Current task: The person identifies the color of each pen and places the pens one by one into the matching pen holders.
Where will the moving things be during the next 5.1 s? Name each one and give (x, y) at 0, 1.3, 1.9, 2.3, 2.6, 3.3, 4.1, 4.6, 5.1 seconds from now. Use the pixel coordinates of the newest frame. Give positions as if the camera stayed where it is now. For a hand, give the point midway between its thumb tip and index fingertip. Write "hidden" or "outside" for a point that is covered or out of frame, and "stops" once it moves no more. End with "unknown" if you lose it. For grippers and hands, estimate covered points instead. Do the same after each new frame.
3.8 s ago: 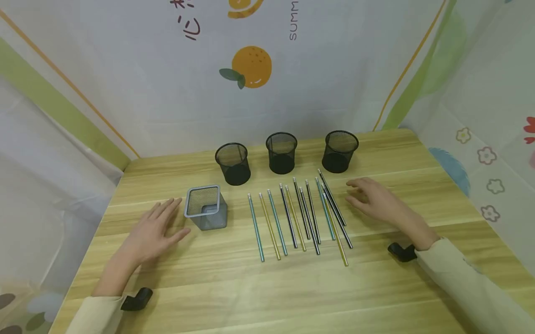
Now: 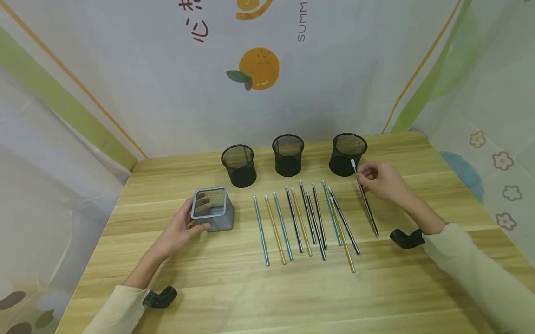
black pencil: (365, 198) (377, 167) (384, 152) (388, 138) (393, 129) (385, 135) (362, 151) stops
right hand: (354, 177) (380, 148) (393, 135) (401, 123) (409, 116) (399, 124) (371, 149) (363, 162) (353, 172)

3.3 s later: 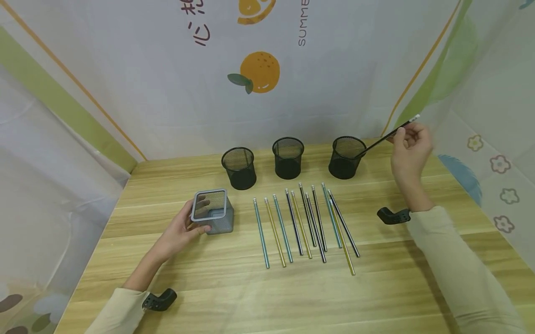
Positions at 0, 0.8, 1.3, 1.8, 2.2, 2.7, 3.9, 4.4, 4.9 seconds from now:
black pencil: (385, 138) (362, 153) stops
dark blue pencil: (344, 225) (344, 225) (344, 225) (344, 225) (344, 225) (344, 225) (348, 223) (350, 221) (357, 213)
right hand: (398, 127) (371, 151) (363, 164) (353, 174) (343, 187) (338, 206) (341, 214) (342, 213) (347, 204)

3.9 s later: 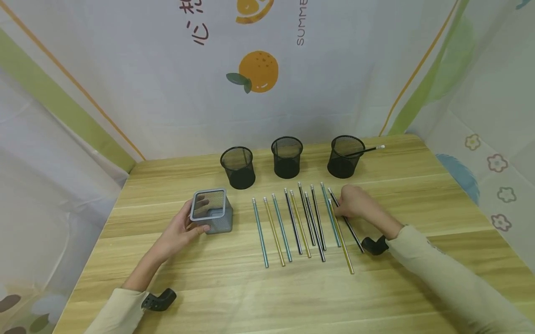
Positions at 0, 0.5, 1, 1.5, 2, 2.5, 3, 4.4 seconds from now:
dark blue pencil: (347, 222) (348, 220) (356, 212) (358, 202) (357, 193) (357, 183) (359, 171) (345, 142)
right hand: (340, 213) (341, 212) (346, 203) (350, 191) (351, 184) (354, 175) (358, 165) (345, 138)

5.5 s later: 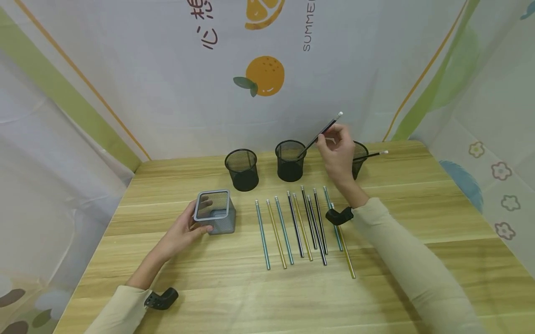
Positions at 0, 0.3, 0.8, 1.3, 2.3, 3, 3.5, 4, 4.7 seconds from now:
dark blue pencil: (318, 136) (311, 145) (298, 157) stops
yellow pencil: (344, 242) (344, 242) (344, 242) (344, 242) (344, 242) (343, 241) (351, 240) (354, 239) (355, 232)
right hand: (319, 134) (315, 141) (308, 157) (316, 175) (333, 202) (335, 214) (338, 216) (340, 216) (339, 205)

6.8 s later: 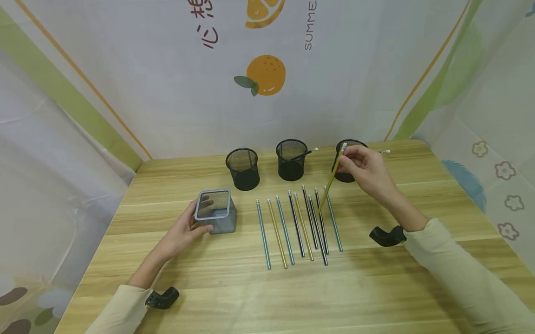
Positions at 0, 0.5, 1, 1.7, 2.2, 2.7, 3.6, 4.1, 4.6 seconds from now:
yellow pencil: (332, 179) (330, 172) (327, 162) (315, 157) (303, 154) (289, 153) (270, 141) (264, 145) (256, 160)
right hand: (336, 159) (339, 153) (338, 147) (324, 143) (310, 142) (295, 140) (276, 128) (270, 133) (262, 146)

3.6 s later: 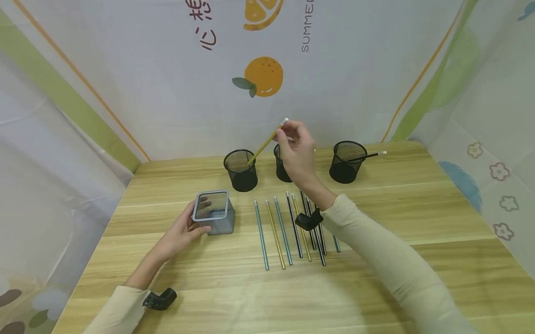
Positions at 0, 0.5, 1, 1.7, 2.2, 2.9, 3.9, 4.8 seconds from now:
yellow pencil: (267, 142) (262, 146) (254, 161) (250, 160) stops
teal pencil: (336, 242) (336, 242) (336, 242) (336, 242) (336, 242) (336, 242) (336, 242) (331, 221)
right hand: (274, 129) (268, 134) (260, 147) (262, 177) (278, 185) (306, 186) (326, 201) (323, 205)

